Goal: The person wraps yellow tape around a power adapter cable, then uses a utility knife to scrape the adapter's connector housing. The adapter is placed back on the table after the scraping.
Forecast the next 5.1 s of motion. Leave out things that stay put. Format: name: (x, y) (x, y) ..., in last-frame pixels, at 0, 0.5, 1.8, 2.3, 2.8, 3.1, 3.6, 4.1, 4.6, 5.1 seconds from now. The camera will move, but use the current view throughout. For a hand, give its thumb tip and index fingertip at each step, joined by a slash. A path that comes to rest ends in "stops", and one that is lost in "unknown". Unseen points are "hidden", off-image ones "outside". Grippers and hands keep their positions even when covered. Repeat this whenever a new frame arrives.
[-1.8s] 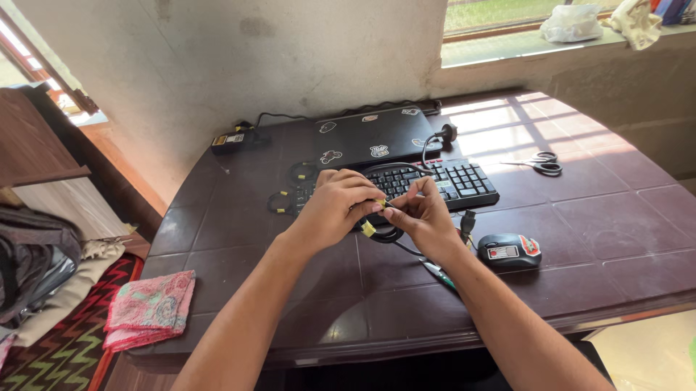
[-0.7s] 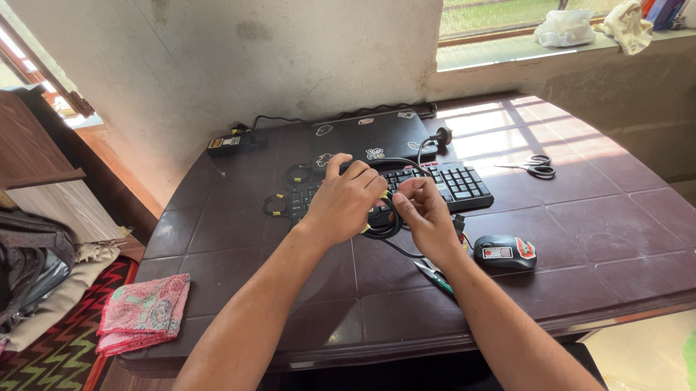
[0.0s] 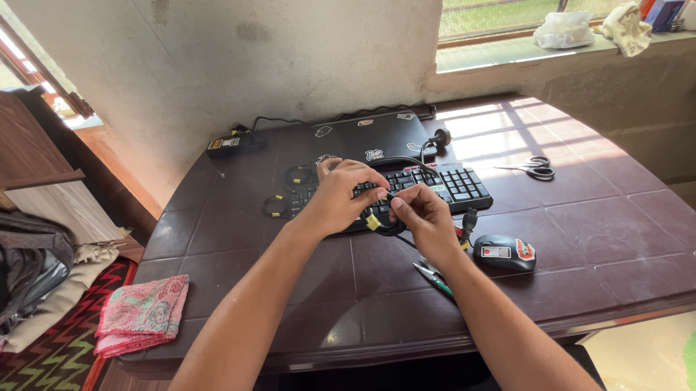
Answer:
black power cord with yellow-taped coil: (387, 213) (391, 213) (398, 206) (395, 203) (387, 199) (370, 190) (357, 183) (346, 185) (340, 149) (326, 124)
left hand: (382, 195)/(382, 190) (385, 196)/(382, 191) (392, 193)/(399, 174) (388, 193)/(394, 164) (367, 189)/(372, 190) (352, 186)/(359, 190) (343, 184)/(352, 182) (327, 176)/(336, 166) (321, 135)/(327, 126) (308, 131)/(315, 122)
right hand: (394, 201)/(395, 204) (395, 203)/(396, 205) (416, 188)/(416, 187) (412, 187)/(413, 185) (429, 188)/(429, 178) (436, 233)/(435, 210) (443, 188)/(440, 175) (409, 179)/(419, 150) (396, 160)/(395, 155) (373, 105)/(376, 98)

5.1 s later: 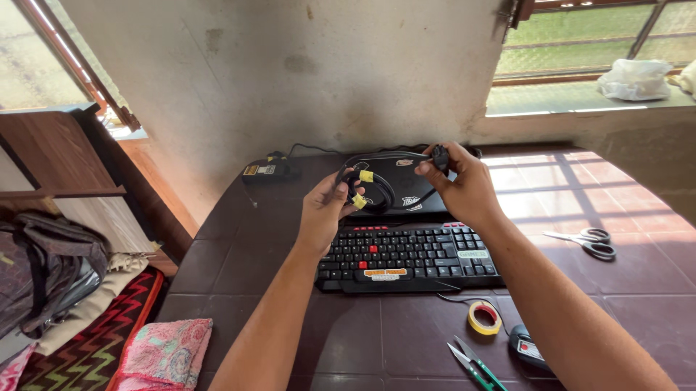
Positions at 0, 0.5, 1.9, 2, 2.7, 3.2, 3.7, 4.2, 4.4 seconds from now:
black power cord with yellow-taped coil: (368, 191) (369, 200) (468, 247) (460, 253) (454, 255) stops
black power adapter brick with stickers: (265, 172) (265, 172) (265, 172) (265, 172) (265, 172) (265, 172) (296, 159) (279, 125) (273, 88)
left hand: (345, 184)/(353, 172) (347, 195)/(355, 185) (448, 238)/(440, 231) (440, 243)/(433, 234) (325, 208)/(316, 184) (293, 187)/(283, 167) (302, 178)/(286, 160) (281, 184)/(262, 168) (268, 194)/(252, 177)
right hand: (422, 166)/(426, 157) (413, 162)/(414, 153) (524, 232)/(546, 205) (519, 238)/(539, 206) (365, 212)/(372, 175) (305, 186)/(309, 161) (303, 175)/(303, 150) (294, 141)/(286, 114) (291, 107)/(283, 74)

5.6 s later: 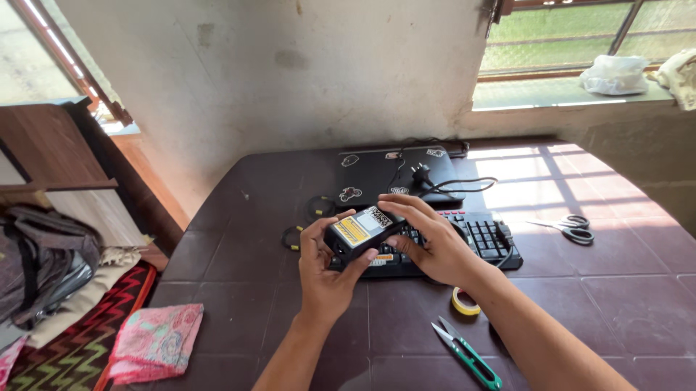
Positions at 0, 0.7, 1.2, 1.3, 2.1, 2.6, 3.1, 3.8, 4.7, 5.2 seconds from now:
black power cord with yellow-taped coil: (459, 234) (459, 234) (459, 234) (459, 234) (459, 234) (459, 210) (467, 215) (435, 267) (418, 269) (417, 268)
black power adapter brick with stickers: (363, 229) (398, 256) (391, 256) (382, 252) (369, 248) (370, 248) (368, 248) (365, 252) (362, 250) (350, 267)
left hand: (374, 251)/(338, 218) (406, 296)/(384, 273) (387, 274)/(385, 255) (382, 268)/(383, 254) (370, 261)/(368, 257) (374, 260)/(371, 259) (373, 260)/(371, 256) (367, 261)/(367, 256) (362, 257)/(368, 258) (354, 274)/(322, 255)
right hand: (387, 242)/(379, 202) (414, 265)/(404, 246) (414, 267)/(406, 245) (412, 273)/(406, 246) (498, 213)/(499, 204) (519, 203)/(531, 202) (554, 167)/(573, 157) (471, 267)/(469, 250) (487, 281)/(459, 267) (454, 289)/(443, 265)

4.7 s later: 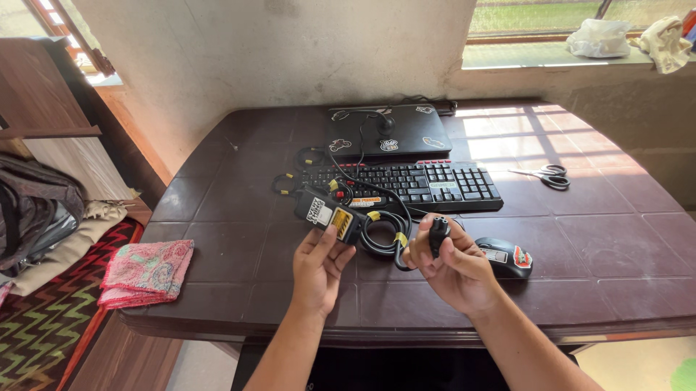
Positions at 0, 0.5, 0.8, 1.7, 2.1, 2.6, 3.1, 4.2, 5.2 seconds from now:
black power cord with yellow-taped coil: (384, 232) (385, 234) (384, 231) (388, 230) (389, 232) (396, 225) (374, 221) (390, 210) (406, 210)
black power adapter brick with stickers: (328, 217) (317, 236) (320, 236) (313, 240) stops
green-handled thread snips: (450, 276) (450, 276) (450, 276) (450, 276) (450, 276) (450, 276) (443, 269) (459, 252) (455, 255)
left hand: (329, 226)/(336, 227) (322, 244)/(288, 226) (324, 245)/(293, 229) (315, 248)/(298, 236) (338, 247)/(296, 219) (420, 233)/(424, 214) (394, 222)/(405, 208) (378, 236)/(393, 205) (374, 240)/(398, 229)
right hand: (450, 240)/(424, 228) (420, 251)/(410, 229) (408, 254)/(400, 225) (413, 243)/(410, 211) (415, 243)/(414, 212) (429, 238)/(428, 226) (432, 278)/(440, 261) (439, 275)/(434, 226) (435, 274)/(431, 240)

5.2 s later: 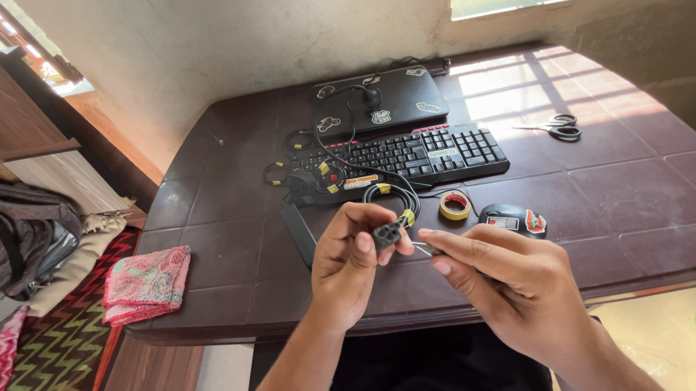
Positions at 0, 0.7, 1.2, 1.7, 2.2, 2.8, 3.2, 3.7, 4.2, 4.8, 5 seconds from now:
black power cord with yellow-taped coil: (391, 204) (401, 205) (400, 206) (401, 207) (416, 211) stops
green-handled thread snips: (457, 261) (463, 262) (470, 263) (559, 209) (495, 218) (490, 188) (482, 195) (495, 211) stops
left hand: (364, 237)/(391, 219) (368, 236)/(397, 225) (357, 226)/(391, 219) (355, 223)/(388, 215) (398, 245)/(415, 222) (399, 222)/(414, 196) (388, 220)/(406, 200) (391, 219)/(415, 199) (395, 218)/(417, 202) (393, 219)/(411, 203) (395, 219)/(411, 204)
right hand: (439, 266)/(429, 228) (436, 266)/(427, 221) (474, 242)/(454, 220) (517, 224)/(468, 213) (478, 226)/(460, 236) (464, 191)/(449, 192) (446, 203)/(439, 199) (463, 200)/(450, 206) stops

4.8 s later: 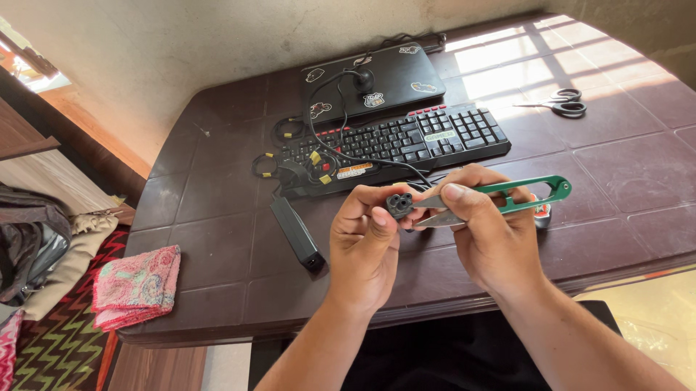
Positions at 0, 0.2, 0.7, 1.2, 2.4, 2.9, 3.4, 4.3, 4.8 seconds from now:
right hand: (452, 190)/(437, 194) (453, 190)/(437, 194) (460, 189)/(438, 196) (455, 192)/(440, 196) (457, 190)/(447, 196) (455, 190)/(444, 195) (452, 188)/(442, 195) (463, 187)/(455, 191) (459, 191)/(448, 197)

